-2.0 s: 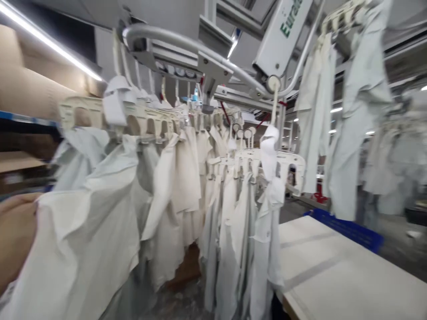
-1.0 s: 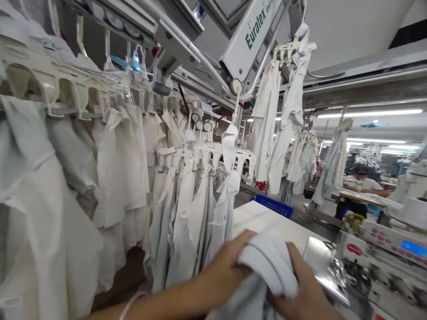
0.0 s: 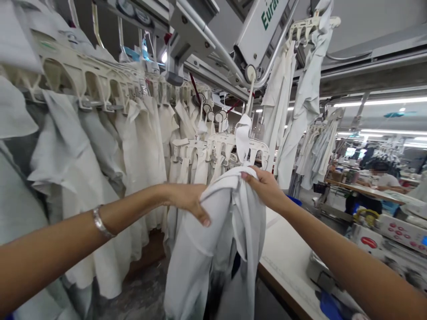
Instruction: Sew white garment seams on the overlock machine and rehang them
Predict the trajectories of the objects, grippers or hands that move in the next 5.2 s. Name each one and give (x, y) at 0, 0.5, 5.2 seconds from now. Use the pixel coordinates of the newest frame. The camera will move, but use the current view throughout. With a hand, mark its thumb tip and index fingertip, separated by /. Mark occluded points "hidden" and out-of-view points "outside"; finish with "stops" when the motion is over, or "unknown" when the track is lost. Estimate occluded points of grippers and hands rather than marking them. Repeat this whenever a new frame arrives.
white garment: (217, 236) (237, 213) hidden
left hand: (208, 229)/(225, 208) (195, 197)/(202, 186) (246, 39)/(227, 61)
right hand: (242, 172)/(241, 177) (284, 156)/(285, 154) unknown

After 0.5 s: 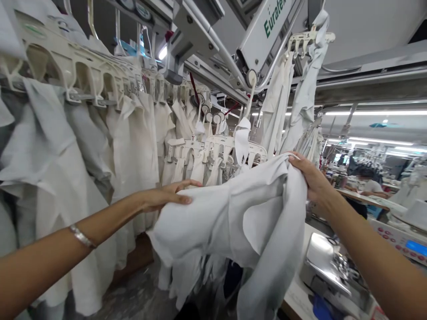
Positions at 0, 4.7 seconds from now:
left hand: (193, 200)/(200, 189) (252, 43)/(231, 63)

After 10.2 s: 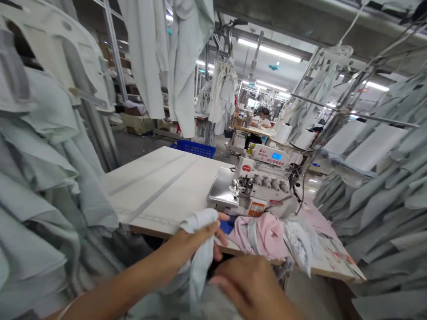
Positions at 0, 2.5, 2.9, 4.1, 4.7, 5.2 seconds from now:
white garment: (193, 271) (141, 284) (134, 269) (169, 196) (214, 228) (222, 223)
right hand: (214, 287)/(208, 284) (159, 259)/(149, 263) (148, 228)/(142, 231) (193, 205)/(198, 224) (214, 236)/(213, 253) (221, 241)/(212, 251)

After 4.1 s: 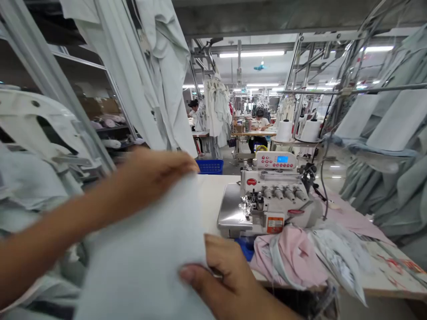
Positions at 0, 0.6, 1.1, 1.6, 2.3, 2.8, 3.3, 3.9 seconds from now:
white garment: (150, 262) (230, 261) (238, 253) (228, 239) (228, 225) (224, 247) (221, 240) (224, 232)
right hand: (182, 267)/(195, 289) (231, 271)/(236, 291) (241, 277)/(234, 290) unknown

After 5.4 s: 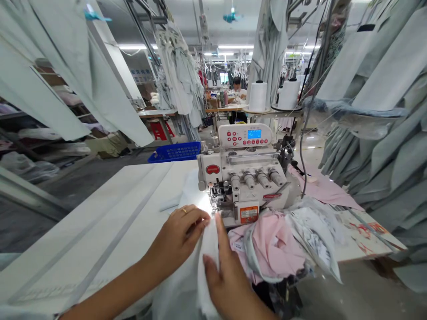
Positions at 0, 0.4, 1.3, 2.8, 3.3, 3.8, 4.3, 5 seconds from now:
white garment: (187, 271) (184, 273) (191, 272) (160, 257) (147, 245) (146, 258) (144, 266) (132, 250)
left hand: (206, 223)/(209, 225) (212, 217)/(208, 223) (199, 230)/(212, 222) (152, 196)/(153, 196) (154, 130)/(162, 116) (188, 283)/(193, 279) outside (197, 237)/(208, 229)
right hand: (206, 263)/(218, 222) (212, 265)/(213, 244) (209, 269)/(207, 285) unknown

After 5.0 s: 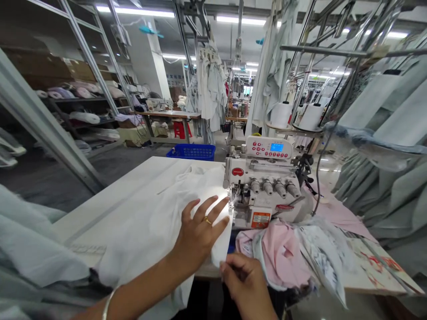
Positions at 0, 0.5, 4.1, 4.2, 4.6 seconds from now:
white garment: (170, 222) (174, 234) hidden hidden outside
left hand: (220, 223)/(228, 220) (209, 209)/(228, 212) unknown
right hand: (221, 261)/(216, 275) (231, 214)/(226, 235) outside/(190, 303) outside outside/(212, 307)

